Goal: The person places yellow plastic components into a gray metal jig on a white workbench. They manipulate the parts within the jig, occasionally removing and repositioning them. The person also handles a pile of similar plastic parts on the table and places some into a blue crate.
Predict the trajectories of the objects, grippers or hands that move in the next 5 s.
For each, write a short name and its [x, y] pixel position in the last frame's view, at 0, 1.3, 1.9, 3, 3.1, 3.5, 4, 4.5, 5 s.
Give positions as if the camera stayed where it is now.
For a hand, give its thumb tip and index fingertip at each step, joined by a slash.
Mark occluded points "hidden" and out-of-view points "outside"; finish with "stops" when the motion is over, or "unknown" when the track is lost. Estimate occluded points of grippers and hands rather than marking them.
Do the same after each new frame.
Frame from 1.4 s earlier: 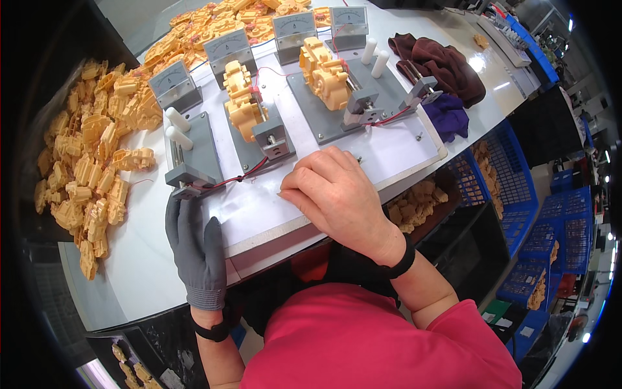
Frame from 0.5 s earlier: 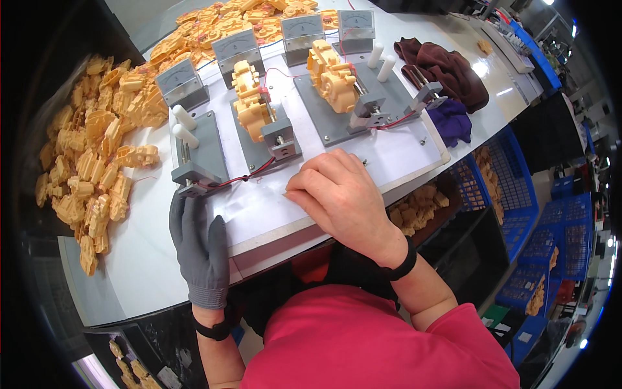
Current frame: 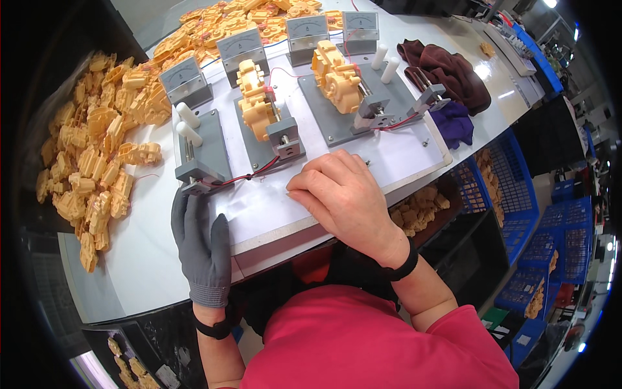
left hand: [216, 220]/[194, 191] [217, 220]/[196, 190] [213, 220]/[194, 190] [220, 194]/[198, 164] [222, 192]/[200, 161] [227, 196]/[201, 163] [217, 198]/[195, 166] [210, 205]/[192, 173] [189, 192]/[174, 163]
right hand: [296, 195]/[299, 189] [294, 199]/[298, 192] [293, 199]/[299, 191] [294, 179]/[298, 173] [294, 178]/[298, 171] [299, 179]/[302, 170] [294, 184]/[297, 177] [287, 187]/[290, 179] [263, 177]/[269, 179]

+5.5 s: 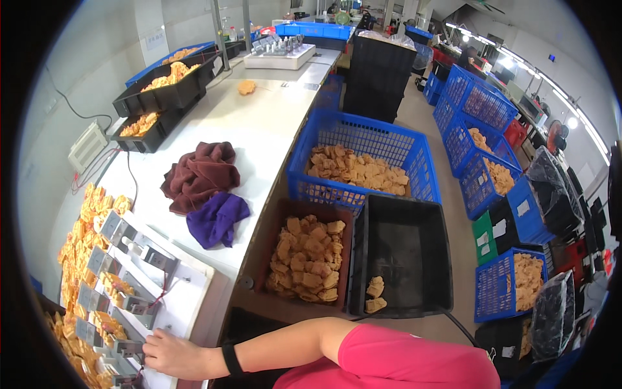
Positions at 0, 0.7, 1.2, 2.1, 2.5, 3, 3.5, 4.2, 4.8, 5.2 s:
left hand: outside/[132, 378] outside/[136, 384] outside/[136, 384] outside/[138, 384] outside/[137, 384] outside/[137, 385] outside/[136, 384] outside/[138, 383] outside/[145, 381] [169, 387]/[141, 377]
right hand: [160, 364]/[160, 362] [165, 368]/[166, 361] [167, 367]/[166, 361] [167, 366]/[165, 361] [163, 365]/[165, 361] [164, 365]/[164, 361] [166, 366]/[167, 360] [166, 364]/[165, 360] [175, 356]/[169, 355] [177, 350]/[171, 348]

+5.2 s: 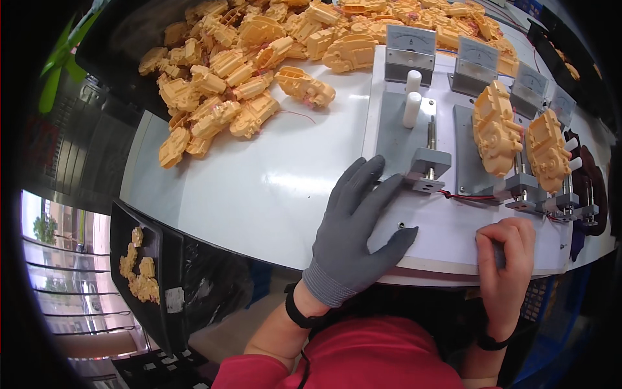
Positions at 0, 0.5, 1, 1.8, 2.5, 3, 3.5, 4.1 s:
yellow plastic gearbox housing: [496, 129] [496, 129] [496, 129] [496, 129] [496, 129] [496, 129] [496, 129] [484, 136]
right hand: [480, 241]/[487, 237] [481, 241]/[487, 237] [480, 240]/[486, 236] [473, 238]/[480, 234] [470, 241]/[478, 239] [467, 239]/[476, 240] [485, 226]/[531, 189] [479, 212]/[508, 176]

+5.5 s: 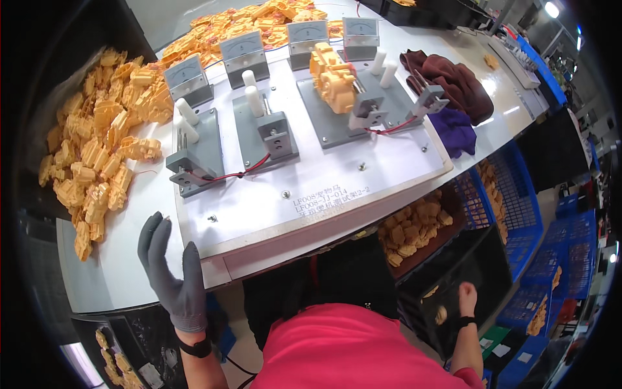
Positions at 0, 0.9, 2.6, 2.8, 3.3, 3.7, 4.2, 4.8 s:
left hand: [184, 251]/[165, 221] [198, 256]/[193, 230] stops
right hand: [461, 285]/[463, 284] [376, 172]/[375, 164] [374, 176]/[374, 167] [374, 176]/[374, 167] [374, 176]/[374, 166] [373, 175]/[375, 167] stops

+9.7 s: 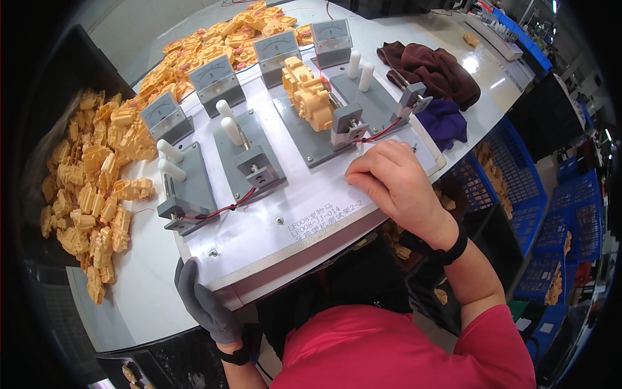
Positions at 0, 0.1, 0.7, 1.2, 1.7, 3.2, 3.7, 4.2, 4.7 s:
yellow plastic gearbox housing: [308, 94] [308, 94] [308, 94] [302, 102] [393, 274] hidden hidden hidden hidden
yellow plastic gearbox housing with red wire: [121, 230] [121, 230] hidden hidden hidden [149, 246] [142, 279] [148, 279] [149, 271]
left hand: [197, 287]/[189, 262] [197, 287]/[190, 261] [215, 211]/[216, 142] [297, 110]/[307, 101] [373, 306]/[411, 249] [156, 263]/[139, 246] [123, 296]/[131, 277] [137, 290]/[146, 278] [144, 286]/[154, 271]
right hand: [352, 181]/[357, 175] [351, 181]/[357, 174] [344, 158]/[356, 116] [335, 167]/[341, 139] [390, 291]/[402, 243] [354, 303]/[330, 283] [216, 234]/[203, 190] [221, 236]/[205, 192] [217, 242]/[199, 195]

